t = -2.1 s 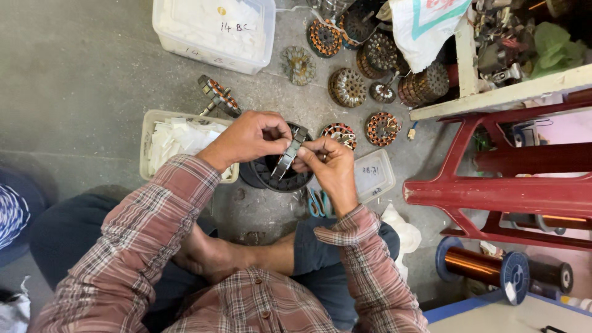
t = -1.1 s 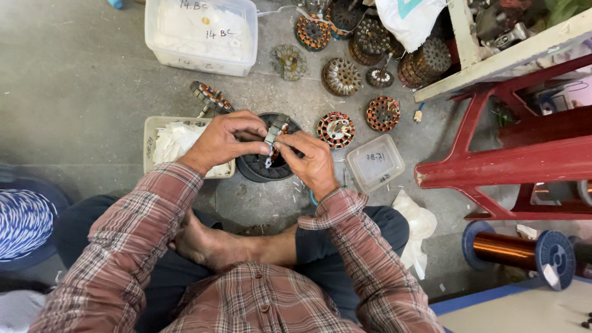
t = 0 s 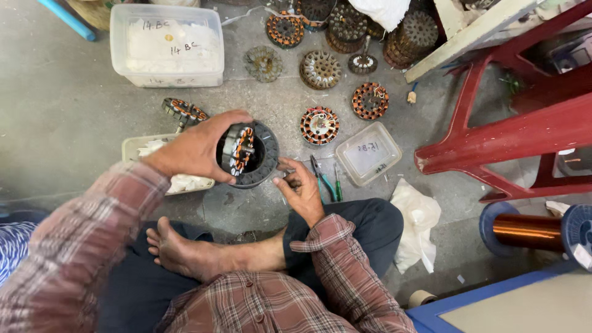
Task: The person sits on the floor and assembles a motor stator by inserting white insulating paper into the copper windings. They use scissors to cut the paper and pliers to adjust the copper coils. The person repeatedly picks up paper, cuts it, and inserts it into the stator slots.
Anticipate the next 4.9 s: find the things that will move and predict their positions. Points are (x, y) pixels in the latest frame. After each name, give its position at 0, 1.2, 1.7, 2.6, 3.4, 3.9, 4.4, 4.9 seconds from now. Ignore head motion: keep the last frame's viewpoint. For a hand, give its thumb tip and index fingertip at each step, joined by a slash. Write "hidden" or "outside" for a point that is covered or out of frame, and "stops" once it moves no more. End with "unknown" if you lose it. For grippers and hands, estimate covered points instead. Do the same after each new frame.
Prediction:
blue-handled scissors: hidden (304, 184) (301, 186) (297, 183) (283, 220) stops
small white insulating paper piece: hidden hidden hidden (193, 176) (262, 187) (268, 186) (273, 187) (274, 188)
left hand: (232, 182)/(248, 118) (188, 172)/(186, 166) (174, 158)/(171, 148) (186, 180)/(189, 172) (260, 193)/(261, 177) (268, 189)/(267, 178) (270, 191)/(270, 180) (272, 192)/(272, 182)
right hand: (277, 180)/(282, 158) (310, 185)/(313, 176) (308, 189)/(313, 178) (297, 193)/(302, 175) (285, 265)/(284, 207) (283, 263)/(284, 205) (281, 262)/(285, 207) (280, 259)/(287, 207)

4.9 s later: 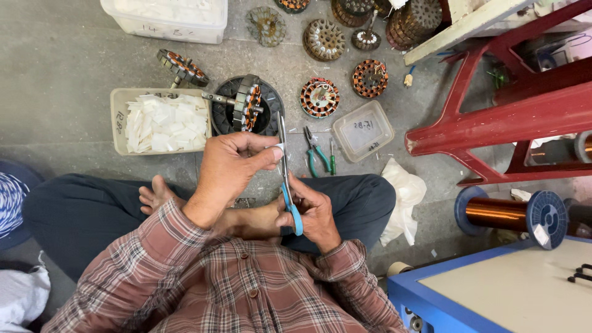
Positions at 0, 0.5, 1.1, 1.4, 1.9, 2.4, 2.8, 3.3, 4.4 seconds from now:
blue-handled scissors: (287, 182) (287, 150) (280, 159) stops
small white insulating paper piece: (279, 148) (270, 155) (261, 152) (260, 165) (251, 123) (247, 107) (249, 109) hidden hidden
left hand: (277, 151)/(277, 142) (263, 158)/(262, 150) (253, 154)/(254, 149) (254, 162)/(255, 157) (240, 135)/(237, 125) (238, 131)/(230, 112) (238, 131)/(231, 109) (240, 134)/(238, 106) (230, 118)/(230, 110)
right hand: (277, 221)/(287, 171) (278, 163)/(290, 136) (275, 154)/(273, 147) (265, 163)/(266, 159) (256, 130)/(257, 118) (250, 113)/(250, 104) (253, 117)/(253, 101) (251, 116)/(251, 107) (254, 121)/(256, 115)

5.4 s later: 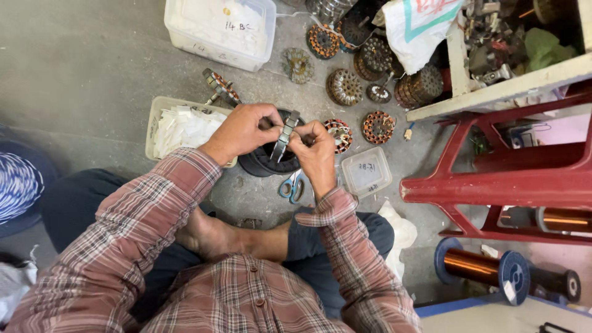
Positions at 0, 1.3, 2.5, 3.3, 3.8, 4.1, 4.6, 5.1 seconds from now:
copper-wound stator with metal shaft: (285, 137) (299, 141) (304, 134) stops
blue-handled scissors: (294, 182) (294, 182) (298, 178) (302, 175) (321, 196) (314, 199) stops
small white insulating paper piece: hidden hidden hidden (272, 152) (305, 162) (315, 167) stops
left hand: (279, 132)/(278, 128) (277, 168)/(308, 113) (223, 148)/(221, 138) (266, 152)/(266, 139) (303, 166)/(305, 154) (312, 169)/(311, 161) stops
right hand: (292, 133)/(296, 134) (303, 186)/(306, 180) (288, 182)/(301, 171) (303, 176)/(307, 164) (312, 229)/(316, 186) (304, 236)/(309, 188) (300, 235)/(310, 190) (297, 233)/(309, 190)

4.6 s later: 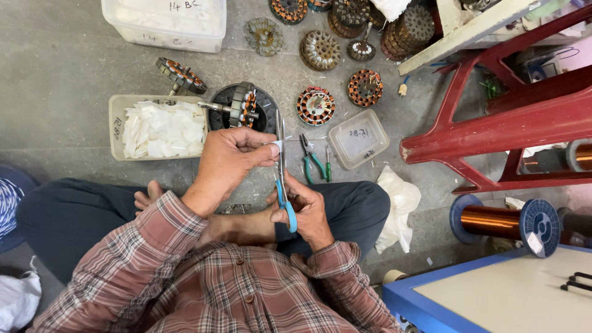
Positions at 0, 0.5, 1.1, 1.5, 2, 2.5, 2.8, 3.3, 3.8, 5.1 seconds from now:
copper-wound stator with metal shaft: (243, 106) (243, 106) (243, 106) (243, 106) (243, 106) (243, 106) (237, 114) (237, 114) (236, 115) (237, 120)
blue-handled scissors: (282, 179) (282, 179) (285, 152) (284, 164) stops
small white insulating paper piece: (277, 146) (276, 146) (266, 147) (264, 148) (258, 162) (248, 127) (245, 116) hidden hidden hidden
left hand: (274, 149)/(275, 141) (272, 149)/(273, 141) (260, 151)/(259, 143) (256, 150)/(257, 145) (254, 160)/(253, 155) (236, 135)/(235, 128) (234, 133)/(227, 117) (236, 134)/(231, 117) (234, 133)/(234, 116) (232, 116)/(233, 113)
right hand: (273, 219)/(282, 170) (272, 217)/(281, 170) (277, 168)/(286, 142) (285, 151)/(283, 142) (263, 159)/(264, 155) (253, 134)/(254, 122) (248, 119)/(248, 112) (246, 119)/(247, 111) (248, 122)/(248, 115) (252, 116)/(256, 112)

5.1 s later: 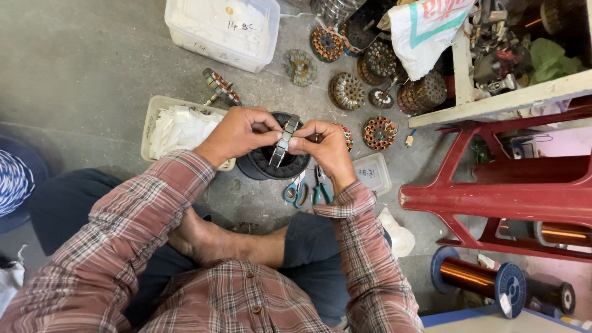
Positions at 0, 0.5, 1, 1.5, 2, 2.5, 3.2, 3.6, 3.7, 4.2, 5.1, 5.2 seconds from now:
copper-wound stator with metal shaft: (284, 142) (289, 139) (287, 143) (287, 141) (283, 138) (285, 135) (303, 144) (309, 141) stops
left hand: (279, 137)/(279, 134) (278, 152)/(280, 140) (275, 153)/(278, 142) (275, 147)/(279, 140) (279, 136)/(279, 132) (277, 131)/(280, 126) (282, 173)/(309, 119) (273, 153)/(267, 105) (239, 129)/(230, 109) (211, 143)/(205, 137) (207, 138)/(202, 129) (208, 138)/(198, 130)
right hand: (294, 140)/(297, 137) (292, 150)/(294, 142) (291, 152)/(292, 147) (294, 146)/(295, 145) (295, 138)/(298, 138) (296, 140)/(298, 138) (297, 196)/(305, 189) (293, 191)/(307, 180) stops

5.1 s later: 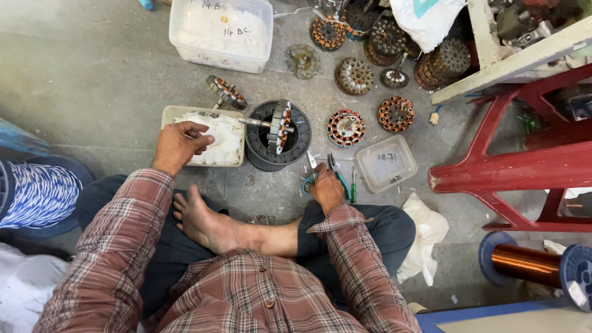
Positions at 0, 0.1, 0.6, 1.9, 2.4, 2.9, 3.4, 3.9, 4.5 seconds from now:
blue-handled scissors: (313, 173) (313, 173) (314, 171) (311, 193) (310, 194) (311, 187) (304, 178) (306, 185) (306, 185)
small white insulating paper piece: hidden hidden hidden (304, 159) (305, 159) (307, 157) (296, 154) (293, 161) (286, 162)
left hand: (211, 139)/(206, 131) (212, 139)/(203, 133) (205, 135)/(205, 127) (305, 163)/(305, 153) (306, 164)/(306, 155) (303, 160)/(303, 151) (288, 154)/(289, 149) (286, 162)/(288, 156) (277, 159)/(280, 155)
right hand: (308, 185)/(319, 170) (308, 185)/(319, 170) (310, 185)/(321, 168) (301, 233)/(309, 181) (298, 232)/(309, 183) (295, 217)/(311, 174) (300, 189)/(308, 158) (302, 166)/(301, 158) (289, 169)/(290, 155)

